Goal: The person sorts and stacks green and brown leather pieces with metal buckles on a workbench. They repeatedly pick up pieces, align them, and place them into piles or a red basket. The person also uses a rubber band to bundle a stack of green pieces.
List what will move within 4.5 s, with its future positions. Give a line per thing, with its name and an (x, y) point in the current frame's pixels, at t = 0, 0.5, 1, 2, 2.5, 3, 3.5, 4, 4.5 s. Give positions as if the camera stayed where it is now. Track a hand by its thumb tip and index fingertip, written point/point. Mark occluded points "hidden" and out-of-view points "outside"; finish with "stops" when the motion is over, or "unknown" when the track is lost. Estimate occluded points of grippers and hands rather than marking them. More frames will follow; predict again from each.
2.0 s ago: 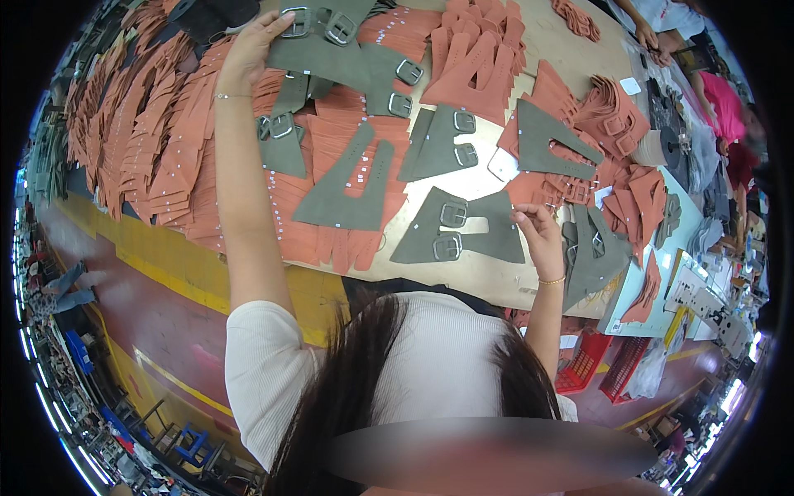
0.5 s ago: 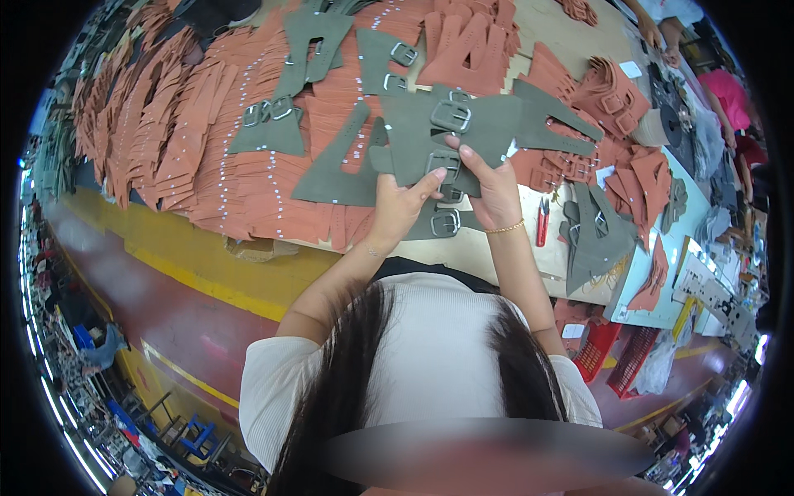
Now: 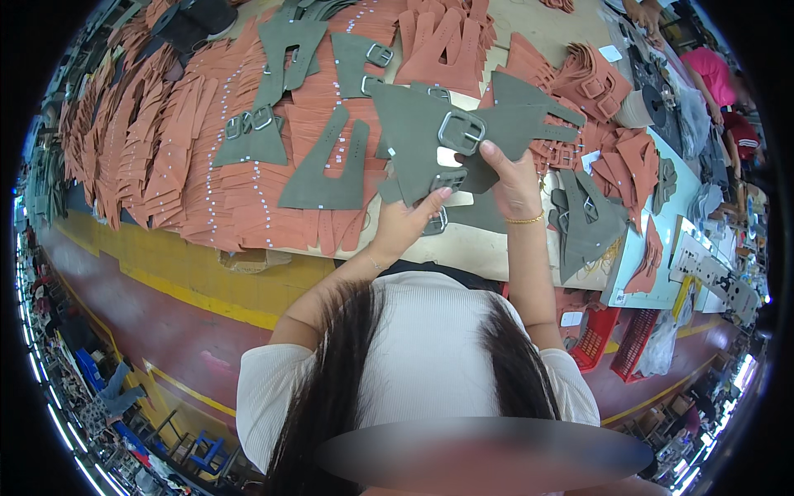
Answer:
green leather piece with two buckles: (416, 136) (443, 176) (412, 184) (312, 70) (276, 41) hidden hidden hidden hidden
green leather piece with two straps: (509, 134) (495, 156) (558, 157) (337, 39) (287, 27) hidden hidden hidden hidden
left hand: (446, 194)/(439, 181) (422, 187)/(403, 136) (391, 165)/(391, 155) (294, 57)/(296, 37) (266, 64)/(265, 64) (258, 42)/(239, 38) (249, 87)/(240, 83) (260, 101)/(255, 99) (285, 95)/(280, 93)
right hand: (482, 142)/(478, 127) (471, 182)/(473, 168) (543, 164)/(540, 152) (546, 124)/(542, 119) (643, 225)/(640, 218) (598, 246)/(598, 247) (596, 236)/(601, 245) (613, 232)/(617, 241) (614, 232)/(618, 241)

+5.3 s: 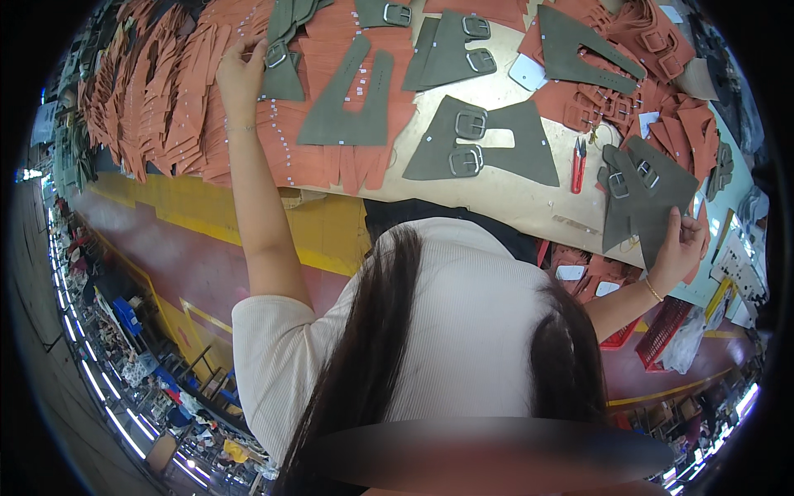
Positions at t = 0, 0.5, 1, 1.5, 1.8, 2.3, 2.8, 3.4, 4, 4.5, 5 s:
green leather piece with two straps: (655, 198) (654, 210) (583, 203) (565, 196) (555, 193) (542, 183) (546, 186) (556, 172) (520, 114) (488, 95) outside
green leather piece with two buckles: (283, 77) (283, 77) (283, 77) (283, 77) (283, 77) (283, 77) (283, 77) (257, 67) (438, 149) (418, 108) (258, 18)
left hand: (265, 42)/(261, 41) (270, 42)/(265, 41) (283, 39)/(280, 37) (305, 43)/(300, 40) (309, 57)/(305, 53) (312, 74)/(293, 62) (233, 104)/(247, 101) (255, 56)/(241, 43) (393, 82)/(465, 83) (396, 80)/(427, 80) outside
right hand: (676, 209)/(678, 220) (672, 221)/(677, 233) (598, 204)/(607, 207) (580, 200)/(588, 200) (572, 197)/(580, 194) (567, 186)/(568, 177) (572, 182)/(566, 175) (582, 178)/(577, 173) (541, 101)/(533, 91) (545, 108)/(541, 94) (560, 130)/(556, 115)

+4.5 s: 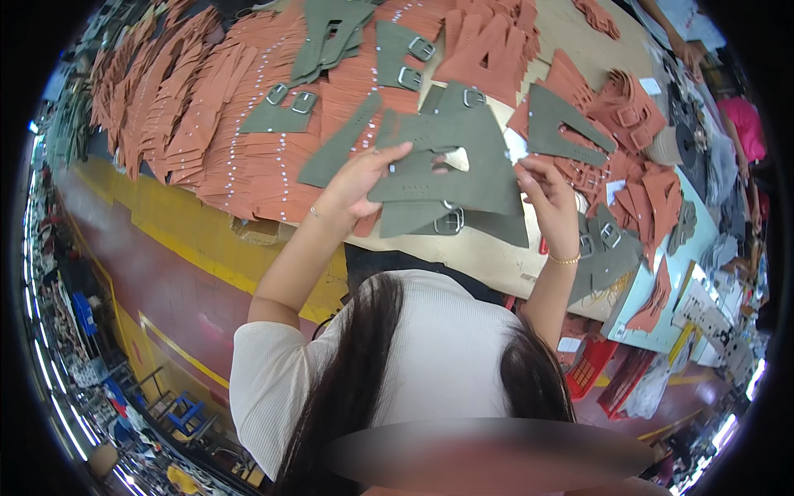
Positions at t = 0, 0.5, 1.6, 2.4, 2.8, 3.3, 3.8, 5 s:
green leather piece with two straps: (479, 164) (319, 13) (364, 128) (341, 20) (368, 36) stops
green leather piece with two buckles: (416, 167) (297, 49) (340, 106) hidden hidden hidden hidden hidden
green leather piece with two buckles: (608, 254) (608, 254) (608, 254) (608, 254) (608, 254) (601, 258) (586, 220) (506, 226)
left hand: (406, 140)/(428, 144) (300, 27)/(309, 16) (334, 120)/(344, 89) (302, 32)/(300, 24) (292, 27)/(275, 12) (292, 80)/(277, 57) (316, 102)/(308, 80) (515, 208)/(514, 191)
right hand: (524, 178)/(522, 165) (535, 197)/(532, 184) (396, 96)/(394, 97) (479, 179)/(472, 174) (601, 280)/(601, 271) (614, 276)/(612, 269) (571, 225)/(573, 222) (626, 279)/(629, 272)

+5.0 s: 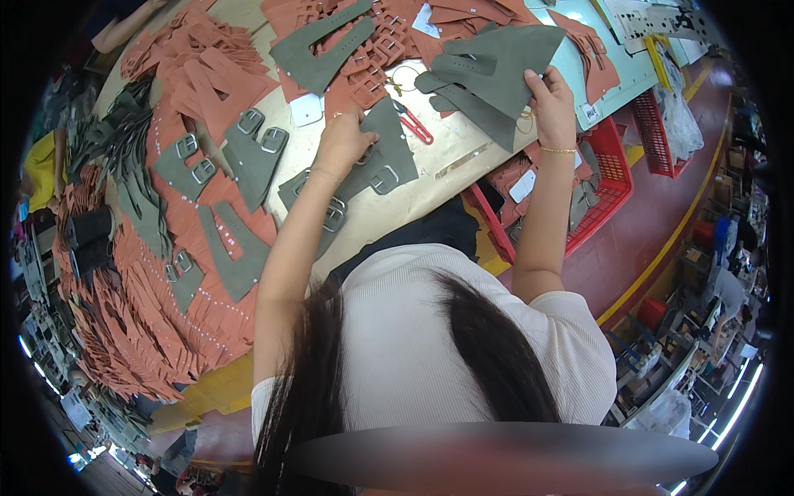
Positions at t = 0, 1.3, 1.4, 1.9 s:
green leather piece with two buckles: (378, 161) (382, 238) (344, 200) (309, 205)
green leather piece with two straps: (509, 68) (378, 130) stops
green leather piece with two straps: (494, 118) (494, 118) (494, 118) (493, 82)
left hand: (375, 137)/(359, 127) (366, 252)/(369, 236) (323, 232)/(310, 218) (292, 215)/(282, 206)
right hand: (526, 72)/(525, 62) (411, 113)/(410, 96) (467, 93)/(479, 78) (512, 100)/(529, 84)

